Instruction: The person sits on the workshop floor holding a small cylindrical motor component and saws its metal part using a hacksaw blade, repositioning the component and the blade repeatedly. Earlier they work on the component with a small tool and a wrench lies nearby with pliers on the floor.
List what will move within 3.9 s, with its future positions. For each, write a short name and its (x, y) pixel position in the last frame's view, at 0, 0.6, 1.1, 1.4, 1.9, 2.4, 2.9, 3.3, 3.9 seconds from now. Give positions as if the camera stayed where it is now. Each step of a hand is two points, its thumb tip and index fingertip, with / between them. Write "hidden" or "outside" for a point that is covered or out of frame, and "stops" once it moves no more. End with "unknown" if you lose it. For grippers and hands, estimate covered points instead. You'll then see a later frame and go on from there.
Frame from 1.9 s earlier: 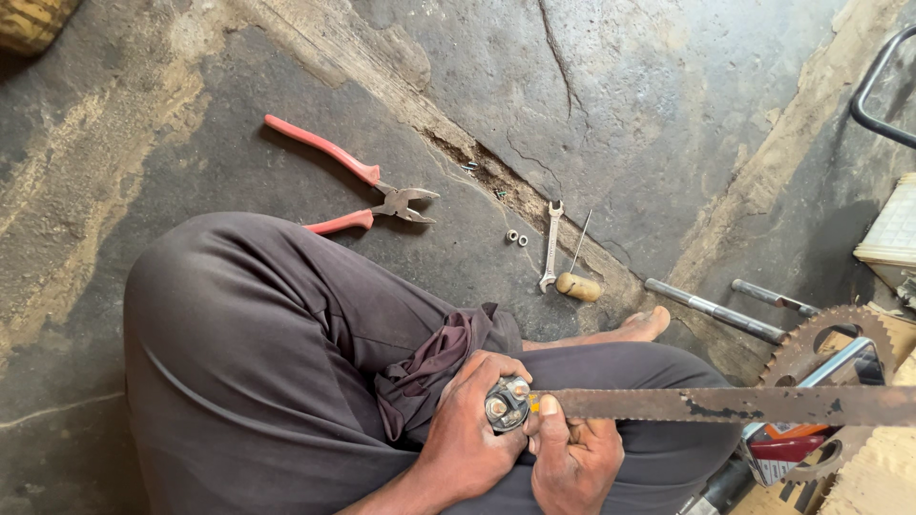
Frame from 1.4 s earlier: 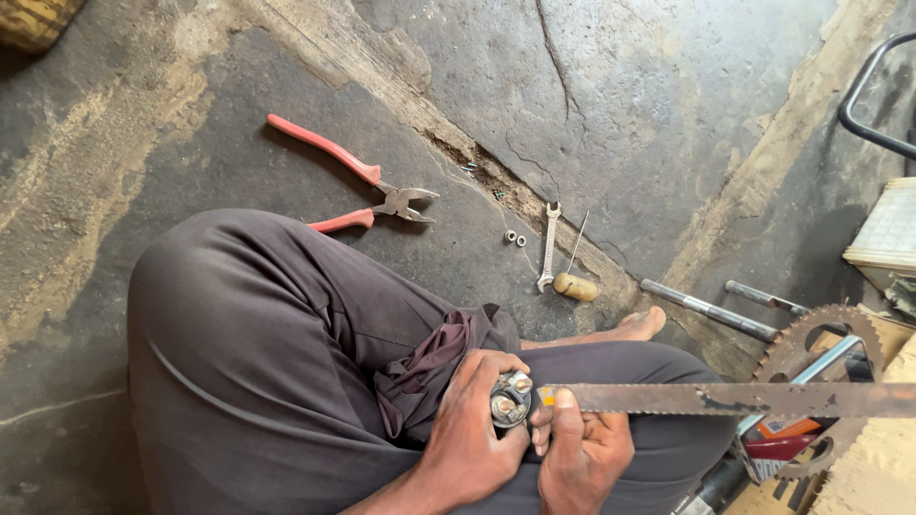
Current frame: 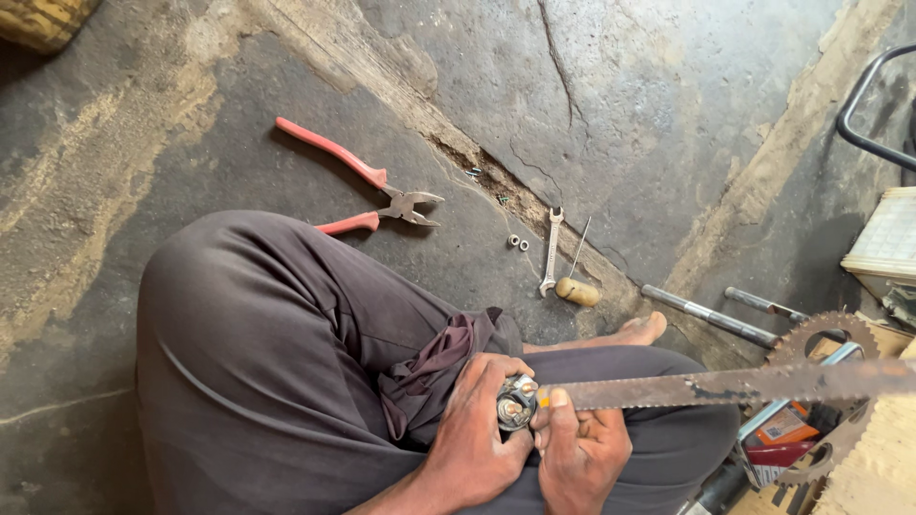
rusty hacksaw blade: (727, 386) (727, 386) (724, 384) (723, 388) (736, 401) (741, 413) (619, 348) (519, 384) (505, 382)
left hand: (516, 427)/(520, 373) (518, 428)/(520, 374) (516, 427)/(521, 375) (519, 428)/(520, 375) (505, 431)/(516, 369) (530, 445)/(519, 384) (531, 427)/(508, 361) (529, 422)/(509, 369) (541, 425)/(503, 359)
right hand: (559, 396)/(562, 391) (558, 394)/(562, 389) (557, 393)/(560, 389) (555, 397)/(557, 397) (592, 402)/(591, 391) (591, 403)/(621, 368) (558, 455)/(543, 425) (495, 450)/(496, 418) (484, 443)/(489, 414)

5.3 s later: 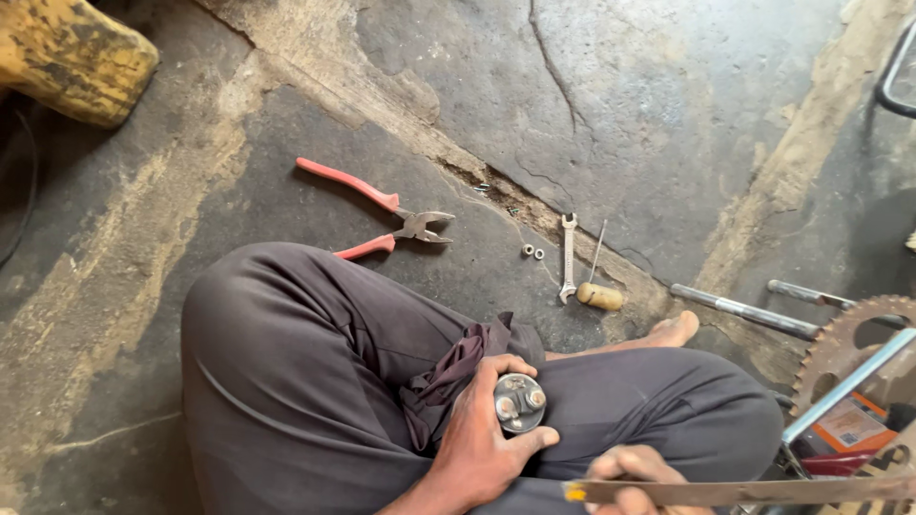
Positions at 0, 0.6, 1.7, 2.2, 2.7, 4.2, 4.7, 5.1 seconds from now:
small cylindrical motor component with two terminals: (520, 403) (522, 411) (525, 404) (525, 394) (530, 392) (527, 388) (538, 402) (542, 415)
rusty hacksaw blade: (744, 492) (598, 490) (580, 476) (578, 467) (749, 448) outside (535, 486) (572, 454)
left hand: (553, 440)/(523, 375) (554, 431)/(530, 385) (547, 422)/(535, 373) (548, 415)/(532, 359) (553, 431)/(545, 372) (553, 427)/(550, 350) (549, 435)/(562, 343) (562, 444)/(553, 335)
right hand: (635, 499)/(632, 462) (548, 475)/(545, 461) (539, 437)/(550, 422) (531, 418)/(542, 405) (702, 441)/(694, 411) outside outside/(570, 488) (571, 498)/(592, 442)

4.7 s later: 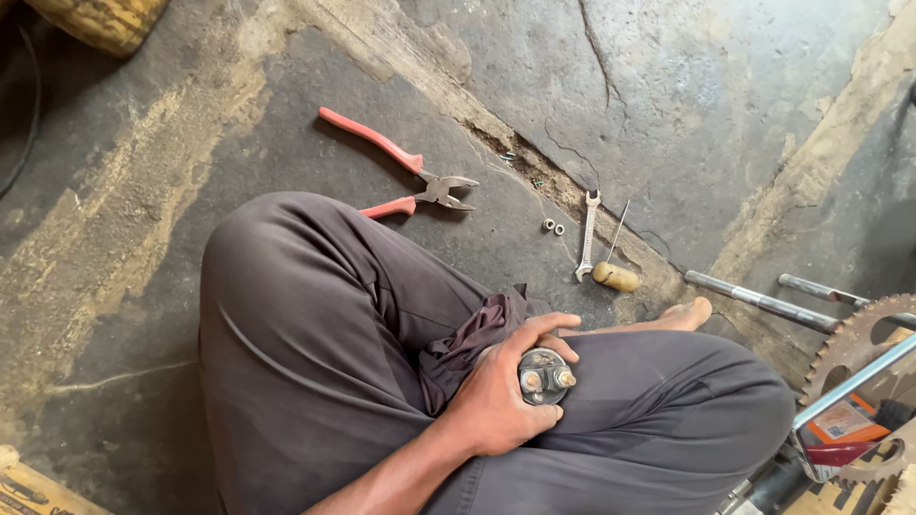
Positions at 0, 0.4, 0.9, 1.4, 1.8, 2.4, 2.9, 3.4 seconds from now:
rusty hacksaw blade: (526, 459) (562, 431) (567, 420) (570, 431) (544, 402) (548, 377) (555, 388) (563, 385)
left hand: (553, 410)/(573, 321) (565, 420)/(566, 313) (545, 421)/(544, 302) (541, 410)/(534, 295) (546, 414)/(540, 308) (555, 414)/(544, 318) (544, 411)/(544, 322) (549, 408)/(545, 330)
right hand: (559, 493)/(562, 462) (558, 472)/(583, 421) (570, 469)/(587, 422) (556, 470)/(560, 431) (558, 460)/(565, 412) (554, 434)/(567, 387) (561, 429)/(570, 385) (565, 433)/(580, 385)

